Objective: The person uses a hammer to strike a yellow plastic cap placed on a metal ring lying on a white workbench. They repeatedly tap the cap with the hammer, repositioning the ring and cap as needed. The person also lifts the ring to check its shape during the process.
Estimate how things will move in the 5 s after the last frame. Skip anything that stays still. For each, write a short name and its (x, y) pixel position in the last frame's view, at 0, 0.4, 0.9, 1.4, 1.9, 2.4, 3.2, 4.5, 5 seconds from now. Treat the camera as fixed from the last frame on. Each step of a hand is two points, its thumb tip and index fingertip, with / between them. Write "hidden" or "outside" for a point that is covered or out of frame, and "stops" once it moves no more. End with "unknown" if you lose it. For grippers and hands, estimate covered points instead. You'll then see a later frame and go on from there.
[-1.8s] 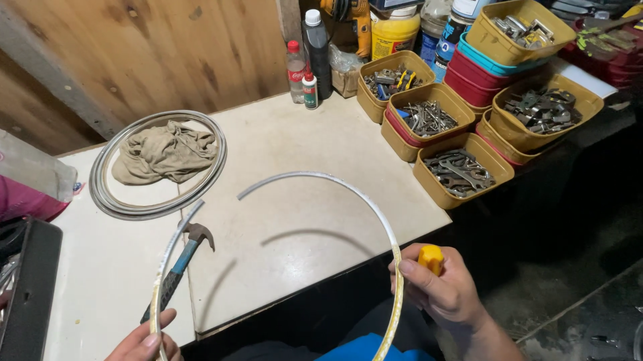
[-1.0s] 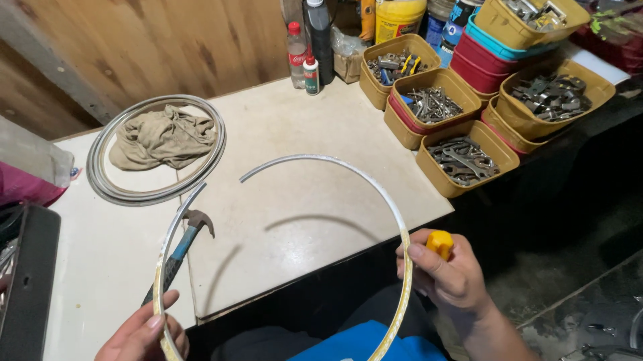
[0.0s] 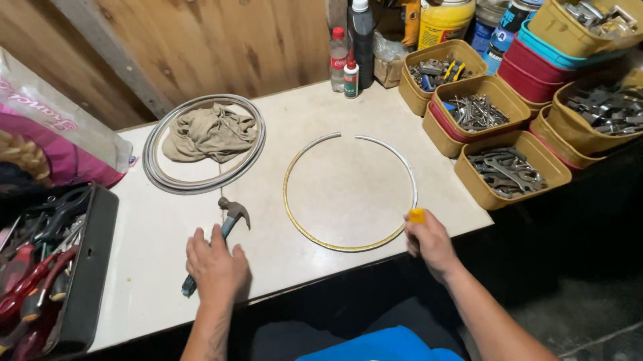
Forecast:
claw hammer with blue and black handle: (214, 244) (221, 245) (221, 246) (225, 245) (242, 257) (262, 253) (277, 252) (302, 234) (297, 240)
yellow plastic-handled tool: (416, 218) (352, 213) (344, 223) (338, 224) (340, 220) (340, 220) (339, 223) stops
left hand: (240, 247)/(218, 226) (231, 253)/(223, 235) (230, 253)/(223, 237) (231, 255)/(226, 239) (244, 267)/(236, 253) (263, 262)/(261, 246) (276, 263)/(275, 247) (302, 262)/(301, 227) (299, 266)/(294, 234)
right hand: (404, 222)/(409, 225) (346, 225)/(344, 212) (338, 239)/(337, 221) (334, 237)/(334, 221) (338, 236)/(337, 221) (338, 236)/(338, 219) (336, 238)/(337, 221) stops

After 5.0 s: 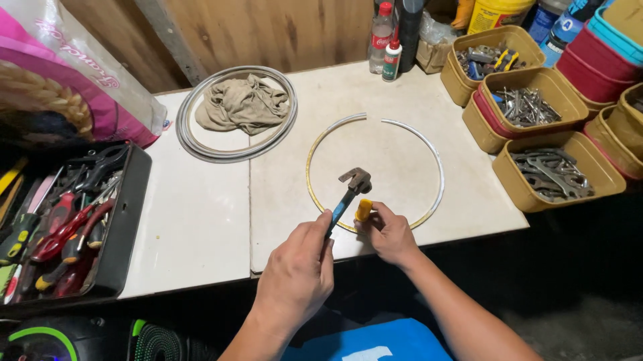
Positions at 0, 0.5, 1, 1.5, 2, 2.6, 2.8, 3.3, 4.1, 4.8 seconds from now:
claw hammer with blue and black handle: (336, 216) (328, 217) (327, 218) (327, 219) (326, 220) (329, 205) (324, 217) (319, 205) (267, 227) (273, 225)
yellow plastic-handled tool: (364, 211) (354, 204) (353, 206) (352, 207) (351, 208) (351, 208) (350, 210) (351, 207) (359, 203) (353, 206)
left hand: (328, 244)/(327, 211) (322, 245)/(321, 213) (321, 245)/(320, 213) (320, 246)/(319, 214) (320, 247)/(319, 216) (317, 237)/(320, 207) (316, 248)/(320, 214) (311, 238)/(313, 206) (275, 241)/(262, 226) (279, 241)/(267, 225)
right hand: (360, 222)/(361, 209) (347, 215)/(351, 204) (347, 217)/(352, 204) (346, 218)/(350, 208) (347, 219)/(349, 208) (348, 221)/(350, 208) (350, 218)/(349, 206) (352, 220)/(349, 208) (351, 216)/(355, 205) (347, 220)/(351, 209)

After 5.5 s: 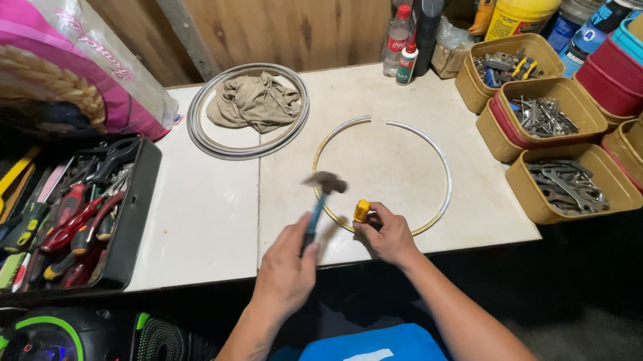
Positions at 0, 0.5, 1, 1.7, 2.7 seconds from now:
claw hammer with blue and black handle: (312, 221) (342, 203) (314, 211) (266, 225) (270, 222)
left hand: (312, 247)/(308, 214) (331, 242)/(336, 204) (311, 241)/(310, 210) (268, 246)/(266, 224) (284, 238)/(280, 223)

